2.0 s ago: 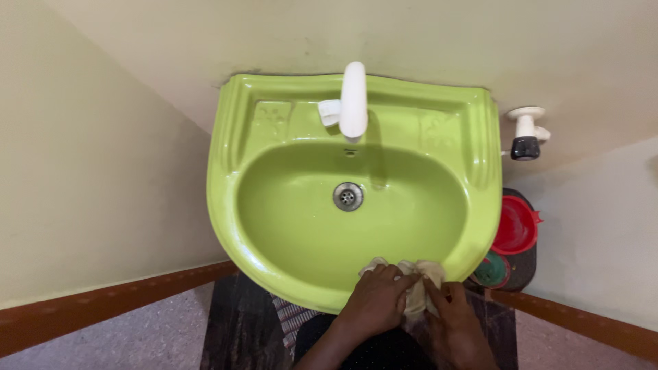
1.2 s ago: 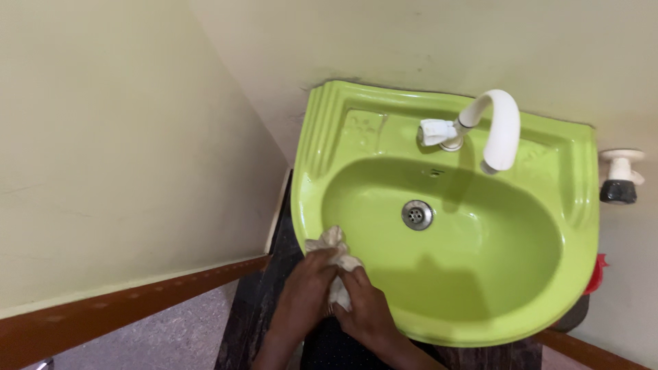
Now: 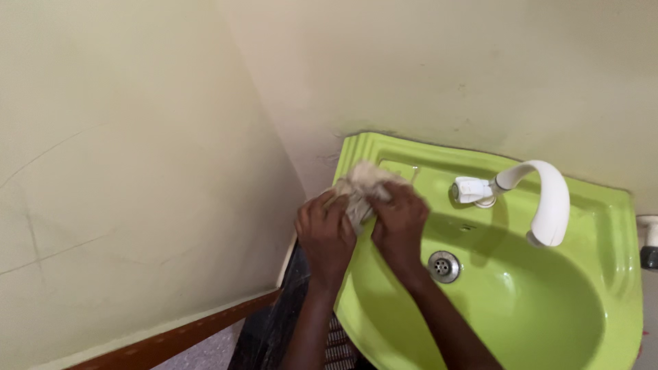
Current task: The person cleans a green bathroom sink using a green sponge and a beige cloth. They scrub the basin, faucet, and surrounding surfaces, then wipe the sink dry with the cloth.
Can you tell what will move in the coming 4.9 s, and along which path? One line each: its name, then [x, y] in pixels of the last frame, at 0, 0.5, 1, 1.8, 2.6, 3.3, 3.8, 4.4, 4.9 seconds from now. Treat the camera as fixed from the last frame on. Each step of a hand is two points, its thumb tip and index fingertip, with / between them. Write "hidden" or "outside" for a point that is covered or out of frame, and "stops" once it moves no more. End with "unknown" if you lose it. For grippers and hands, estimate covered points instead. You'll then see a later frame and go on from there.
beige cloth: [360, 190] [368, 173] [362, 150] [376, 163] [414, 178] [401, 183] [376, 226] [379, 291] [453, 331]
left hand: [342, 216]/[343, 200] [367, 199]/[349, 177] [373, 167]/[363, 147] [409, 178]/[392, 147] [408, 206]/[409, 180] [366, 217]/[365, 186] [348, 271]/[346, 242] [381, 342]/[370, 328] outside
right hand: [382, 215]/[369, 198] [374, 205]/[370, 179] [374, 181]/[374, 148] [413, 187]/[418, 152] [415, 228]/[413, 183] [360, 229]/[369, 189] [346, 269]/[344, 238] [380, 338]/[359, 307] outside/[460, 365]

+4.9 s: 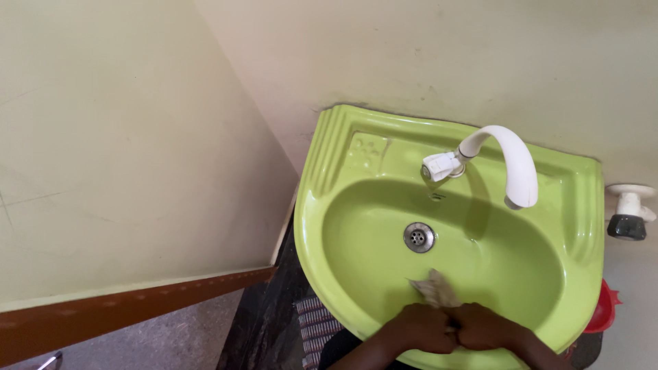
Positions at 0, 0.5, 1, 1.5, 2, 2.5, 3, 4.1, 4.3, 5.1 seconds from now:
beige cloth: [436, 293] [393, 244] [378, 225] [431, 230] [466, 258] [392, 262] [384, 268] [405, 259] [406, 259] [384, 167]
left hand: [454, 343]/[450, 337] [363, 249]/[357, 233] [371, 240]/[363, 224] [433, 266]/[425, 240] [451, 287]/[461, 263] [380, 272]/[385, 265] [358, 271]/[354, 260] [400, 266]/[403, 240] [399, 265]/[404, 240] [383, 204]/[377, 170]
right hand: [450, 335]/[443, 324] [423, 243]/[413, 225] [391, 242]/[374, 224] [447, 250]/[432, 235] [470, 301]/[469, 272] [386, 288]/[386, 271] [406, 268]/[401, 262] [415, 263]/[412, 245] [415, 272]/[410, 248] [406, 206]/[393, 177]

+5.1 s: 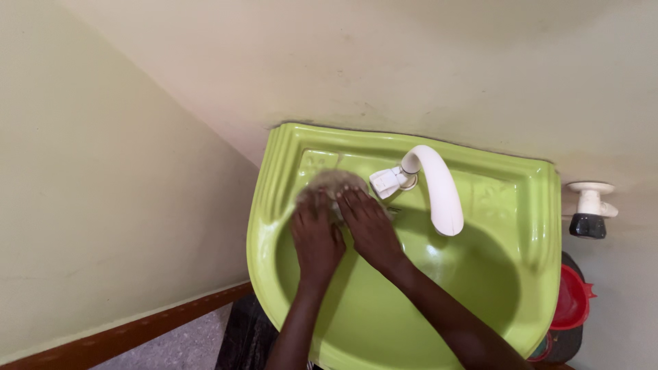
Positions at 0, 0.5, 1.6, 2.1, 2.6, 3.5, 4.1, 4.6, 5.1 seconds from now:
beige cloth: [333, 189] [350, 195] [473, 198] [464, 258] [430, 280] [331, 335] [365, 260] [364, 200] [353, 214]
left hand: [335, 227]/[324, 194] [375, 238]/[355, 203] [462, 243]/[477, 205] [462, 306]/[464, 262] [430, 313]/[447, 305] [338, 329]/[325, 323] [327, 287]/[342, 257] [346, 168]/[337, 151] [346, 193]/[334, 180]
right hand: [361, 226]/[343, 199] [385, 236]/[372, 203] [482, 229]/[482, 221] [487, 282]/[472, 256] [459, 321]/[456, 317] [334, 355]/[335, 336] [383, 270]/[383, 258] [386, 219]/[403, 182] [351, 252]/[363, 228]

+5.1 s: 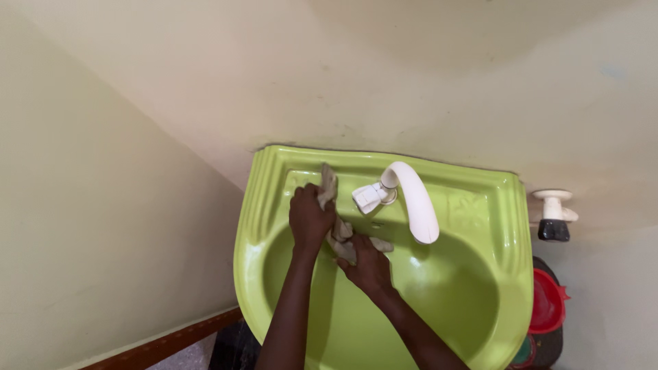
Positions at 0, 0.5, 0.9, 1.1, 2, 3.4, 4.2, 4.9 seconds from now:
beige cloth: [339, 224] [345, 237] [378, 182] [375, 190] [357, 212] [415, 175] [433, 227] [409, 249]
left hand: [332, 203]/[320, 191] [313, 202]/[305, 200] [356, 171]/[369, 165] [358, 189]/[369, 180] [362, 235]/[357, 202] [400, 211]/[418, 173] [410, 251]/[420, 244] [378, 264]/[378, 254]
right hand: [339, 262]/[350, 238] [384, 255]/[385, 252] [368, 213]/[378, 192] [363, 204]/[373, 186] [365, 228]/[368, 218] [437, 207]/[432, 162] [426, 251]/[440, 238] [418, 268]/[423, 254]

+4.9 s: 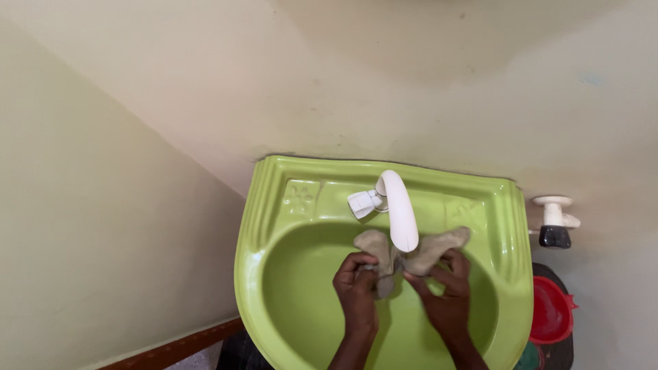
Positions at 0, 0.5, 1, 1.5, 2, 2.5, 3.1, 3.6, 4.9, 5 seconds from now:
beige cloth: [405, 257] [406, 249] [407, 255] [409, 177] [420, 200] [454, 224] [441, 208] [327, 230] [344, 192] [346, 191]
white swivel faucet: [399, 203] [399, 203] [399, 203] [403, 209] [400, 208] [399, 208] [405, 204] [405, 204] [405, 204] [416, 206]
left hand: [374, 271]/[374, 261] [396, 255]/[381, 225] [395, 256]/[396, 233] [383, 219]/[376, 206] [372, 217]/[375, 212] [372, 216]/[374, 212] [374, 256]/[367, 232] [350, 270]/[346, 259] [360, 217]/[353, 207] [360, 217]/[358, 206]
right hand: [413, 277]/[418, 262] [415, 252]/[422, 226] [421, 251]/[418, 235] [417, 162]/[400, 161] [389, 174]/[380, 191] [408, 236]/[403, 206] [431, 242]/[440, 203] [336, 259]/[323, 227] [353, 272]/[353, 264] [354, 275]/[354, 267]

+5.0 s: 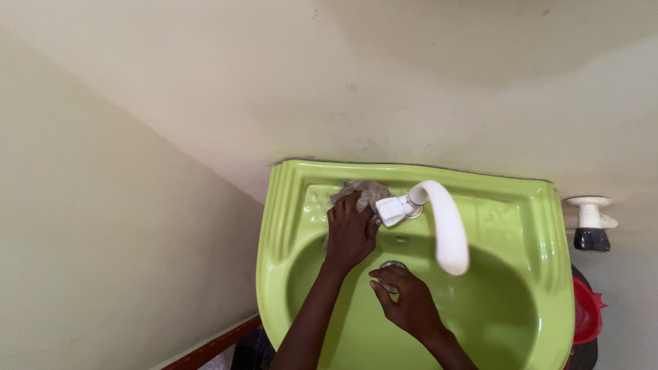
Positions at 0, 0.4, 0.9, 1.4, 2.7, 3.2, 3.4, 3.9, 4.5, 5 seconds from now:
beige cloth: [360, 196] [346, 213] [280, 193] [266, 278] [318, 247] [345, 287] [352, 269] [427, 283] [364, 310] [308, 334]
left hand: [376, 223]/[373, 211] [329, 240]/[341, 224] [268, 226]/[275, 200] [278, 318]/[284, 288] [314, 284]/[319, 266] [347, 331]/[345, 311] [374, 314]/[357, 277] [417, 324]/[431, 300] [354, 326]/[341, 317] [288, 359]/[297, 358]
right hand: [374, 285]/[372, 276] [371, 294]/[370, 284] [325, 271]/[323, 263] [293, 297]/[270, 275] [329, 284]/[328, 247] [359, 312]/[337, 298] [375, 279]/[360, 269] [444, 311]/[434, 289] [363, 347]/[354, 314] [302, 367]/[301, 350]

